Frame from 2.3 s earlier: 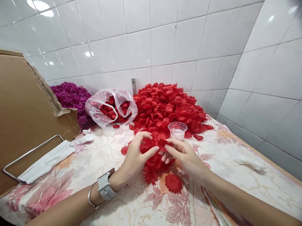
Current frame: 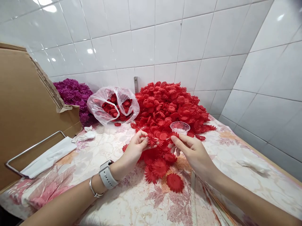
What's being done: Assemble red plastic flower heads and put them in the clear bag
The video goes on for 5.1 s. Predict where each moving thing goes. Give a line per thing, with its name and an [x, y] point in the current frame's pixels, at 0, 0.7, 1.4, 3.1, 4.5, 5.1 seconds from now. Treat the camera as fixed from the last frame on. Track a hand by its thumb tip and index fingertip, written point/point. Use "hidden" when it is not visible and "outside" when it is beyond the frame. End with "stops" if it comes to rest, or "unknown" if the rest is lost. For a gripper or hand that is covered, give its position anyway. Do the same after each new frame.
stack of red plastic flower pieces: hidden hidden hidden [126, 115] [136, 128] [136, 130]
red plastic flower piece: [173, 136] [164, 149] [178, 134] hidden hidden hidden
red plastic flower piece: [151, 140] [160, 150] [161, 147] hidden hidden hidden
left hand: [154, 137]/[149, 140] [164, 147]/[163, 153] [161, 144]/[161, 149] [128, 110]/[130, 112] [138, 118]/[142, 121] [137, 123]/[142, 125]
right hand: [171, 139]/[170, 147] [168, 144]/[167, 147] [178, 135]/[180, 141] [166, 150]/[163, 152] stops

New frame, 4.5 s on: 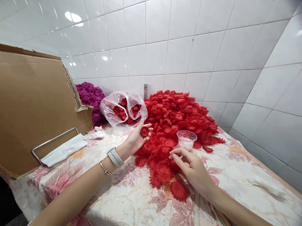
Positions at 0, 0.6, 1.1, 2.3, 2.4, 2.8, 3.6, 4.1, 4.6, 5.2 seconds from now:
stack of red plastic flower pieces: [144, 132] [144, 134] [148, 138] hidden hidden hidden [170, 154] [168, 150] [171, 150] [172, 151]
left hand: [147, 122]/[150, 125] [146, 127]/[150, 129] [153, 133]/[157, 129] [154, 139]/[156, 128] [155, 136]/[157, 128] [160, 136]/[164, 133] [177, 154]/[181, 153] [164, 141]/[163, 138] [168, 148]/[171, 145] [167, 147]/[170, 145]
right hand: [173, 154]/[170, 158] [173, 155]/[170, 157] [173, 154]/[170, 157] [173, 154]/[171, 157] [173, 153]/[170, 157] [173, 154]/[171, 152] [170, 160]/[171, 146] [176, 152]/[179, 160] [176, 150]/[172, 147] [177, 149]/[174, 139]

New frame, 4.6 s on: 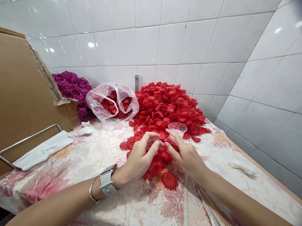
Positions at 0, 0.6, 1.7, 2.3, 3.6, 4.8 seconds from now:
left hand: [159, 142]/[162, 138] [158, 141]/[161, 138] [166, 149]/[166, 138] [155, 137]/[154, 147] [167, 152]/[164, 143] [162, 154]/[162, 144]
right hand: [167, 143]/[163, 139] [168, 141]/[165, 132] [167, 136]/[156, 135] [165, 139]/[160, 143] [169, 125]/[168, 123] [167, 131]/[159, 131]

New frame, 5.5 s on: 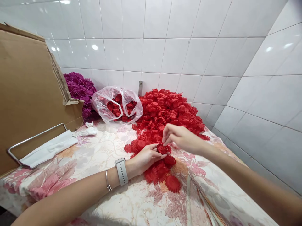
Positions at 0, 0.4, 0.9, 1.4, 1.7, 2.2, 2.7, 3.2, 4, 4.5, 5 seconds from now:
stack of red plastic flower pieces: [162, 150] [160, 149] [162, 148] hidden hidden hidden hidden hidden [166, 142] [168, 154] [170, 157]
small heap of red flower pieces: [157, 169] [157, 169] [157, 169] [155, 160] [147, 149] [151, 133] [148, 133] stops
left hand: [166, 158]/[167, 147] [167, 158]/[167, 147] [168, 155]/[169, 146] [157, 131]/[155, 125] [149, 125]/[147, 118] [132, 122]/[130, 117] [133, 125]/[132, 120] [124, 112]/[122, 109] [170, 148]/[173, 143] [171, 159]/[172, 150] [174, 160]/[175, 153]
right hand: [171, 136]/[165, 138] [170, 147]/[164, 146] [178, 152]/[172, 146] [162, 176]/[153, 162] [145, 167]/[136, 158] [145, 137]/[145, 133] [144, 130]/[145, 127] [132, 142]/[130, 137] [176, 148]/[166, 147] [180, 156]/[170, 158] [180, 156]/[169, 156]

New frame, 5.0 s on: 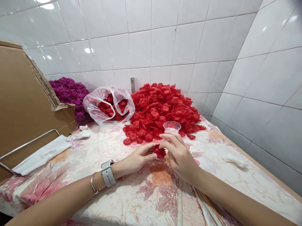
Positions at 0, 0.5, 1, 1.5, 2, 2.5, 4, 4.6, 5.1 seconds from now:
stack of red plastic flower pieces: [159, 151] [160, 150] [166, 145] [164, 149] [164, 150] [161, 150] [163, 154] [159, 151] [157, 154]
left hand: [162, 154]/[166, 147] [161, 156]/[163, 150] [154, 140]/[157, 150] [153, 141]/[156, 150] [156, 145]/[157, 150] [157, 147]/[158, 151] [161, 155]/[159, 154] [157, 152]/[157, 156] [155, 158]/[157, 160]
right hand: [170, 150]/[158, 151] [159, 151]/[155, 145] [162, 147]/[161, 142] [160, 145]/[154, 142] [162, 149]/[156, 149] [165, 152]/[156, 152] [159, 156]/[157, 154] [162, 154]/[154, 151] [166, 153]/[155, 152]

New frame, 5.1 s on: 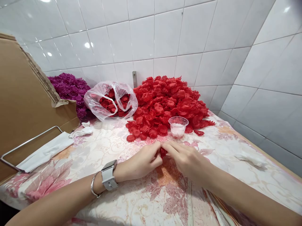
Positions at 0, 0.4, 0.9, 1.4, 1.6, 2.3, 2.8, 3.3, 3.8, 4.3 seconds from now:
stack of red plastic flower pieces: [163, 152] [166, 147] [170, 141] [173, 136] [173, 141] [171, 149] [164, 146] [163, 149] [165, 147] [167, 145]
left hand: [161, 156]/[163, 158] [157, 152]/[162, 151] [154, 151]/[155, 153] [144, 135]/[147, 134] [153, 138]/[153, 137] [168, 152]/[165, 152] [163, 146]/[162, 145] [158, 150]/[163, 154] [153, 152]/[155, 155] [162, 146]/[165, 144]
right hand: [173, 150]/[160, 149] [170, 153]/[160, 148] [168, 151]/[165, 153] [175, 138]/[167, 135] [169, 140]/[165, 139] [167, 149]/[173, 156] [164, 149]/[157, 146] [171, 149]/[163, 151] [173, 146]/[168, 148] [166, 144]/[161, 143]

